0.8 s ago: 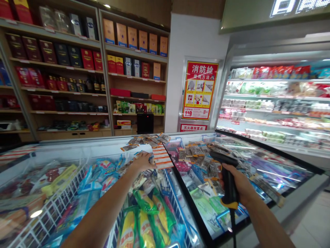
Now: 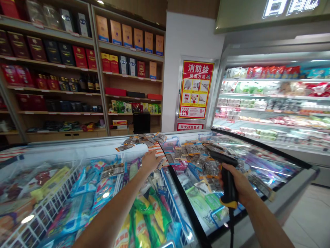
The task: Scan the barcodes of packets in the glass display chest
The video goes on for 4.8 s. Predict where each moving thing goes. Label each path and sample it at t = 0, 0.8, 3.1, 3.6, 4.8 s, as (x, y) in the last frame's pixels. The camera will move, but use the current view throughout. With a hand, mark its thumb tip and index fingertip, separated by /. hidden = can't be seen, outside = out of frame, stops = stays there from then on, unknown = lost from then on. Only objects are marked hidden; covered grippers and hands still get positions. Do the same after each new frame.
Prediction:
black and yellow barcode scanner: (228, 178) (222, 181) (263, 189) (251, 187) (214, 194)
clear snack packet with blue and orange trim: (158, 158) (168, 144) hidden hidden hidden
clear packet of dark snacks: hidden hidden hidden (166, 161) (179, 152)
left hand: (161, 156)/(157, 152) (167, 147)/(168, 146) unknown
right hand: (220, 164)/(219, 169) (214, 165)/(212, 171) (254, 175)/(253, 178) (242, 173)/(241, 178) (205, 178)/(205, 185)

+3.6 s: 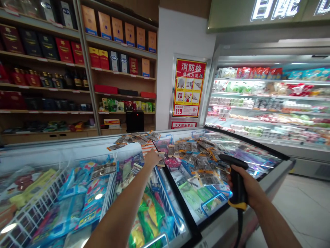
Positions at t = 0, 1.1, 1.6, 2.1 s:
black and yellow barcode scanner: (237, 179) (204, 187) (220, 182) (252, 183)
clear packet of dark snacks: (159, 159) (172, 150) (176, 148) (193, 141)
left hand: (161, 159)/(156, 153) (173, 145)/(172, 144) (176, 142)/(176, 141) (193, 139)/(192, 137)
right hand: (230, 167)/(229, 171) (196, 173)/(196, 179) (213, 166)/(211, 171) (244, 169)/(241, 172)

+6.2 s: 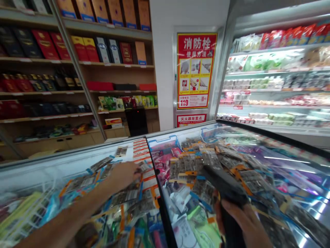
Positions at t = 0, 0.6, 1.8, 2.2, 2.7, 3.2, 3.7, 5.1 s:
black and yellow barcode scanner: (230, 210) outside outside outside outside outside outside outside
small clear snack packet: (144, 167) (156, 155) (174, 164) (173, 163) (174, 163) (191, 160) hidden hidden
bunch of dark snack packets: (106, 189) (95, 207) stops
left hand: (140, 166)/(138, 166) (155, 164)/(154, 160) (173, 169)/(172, 164) (170, 166)/(169, 161) (170, 164)/(169, 163) (195, 167)/(192, 163) outside/(166, 239) unknown
right hand: (219, 197)/(214, 203) (300, 241)/(288, 238) outside outside outside outside outside outside

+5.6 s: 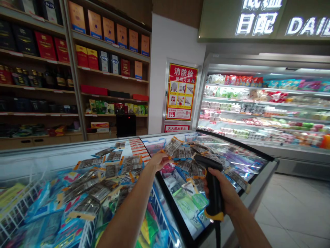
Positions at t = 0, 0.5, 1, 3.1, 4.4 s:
black and yellow barcode scanner: (213, 185) (192, 179) (189, 180) (237, 184) (217, 181)
clear snack packet with orange edge: (173, 148) (161, 145) (159, 145) (177, 146) hidden
left hand: (169, 155)/(168, 151) (160, 152)/(157, 152) (158, 153)/(156, 152) (178, 148)/(178, 149) (152, 156)/(153, 156)
right hand: (206, 168)/(204, 174) (185, 163)/(184, 171) (184, 165)/(183, 172) (230, 170)/(230, 175) (211, 167)/(210, 171)

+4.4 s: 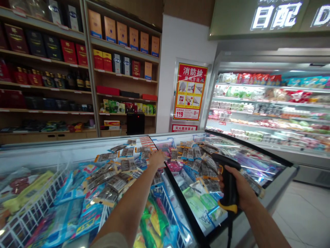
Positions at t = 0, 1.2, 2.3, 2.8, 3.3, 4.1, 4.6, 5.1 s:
black and yellow barcode scanner: (229, 181) (227, 182) (204, 196) (206, 194) (204, 194) (203, 197) (220, 191) (256, 195)
clear snack packet with orange trim: (164, 155) (156, 162) hidden (164, 149) (164, 149) (162, 149) (162, 149) hidden
left hand: (162, 154)/(162, 153) (172, 166)/(171, 161) unknown
right hand: (222, 166)/(221, 171) (220, 167)/(219, 171) (196, 177)/(195, 184) (197, 176)/(196, 182) (196, 176)/(194, 183) (195, 178)/(194, 185) (210, 173)/(211, 182) (246, 176)/(245, 182)

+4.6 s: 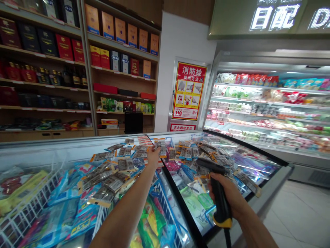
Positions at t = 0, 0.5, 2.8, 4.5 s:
black and yellow barcode scanner: (218, 190) (253, 194) (229, 189) (265, 200)
clear snack packet with blue and orange trim: hidden hidden (166, 156) (192, 141)
right hand: (208, 173)/(209, 181) (243, 176)/(242, 181) (219, 173)/(219, 179) (254, 183)/(254, 188)

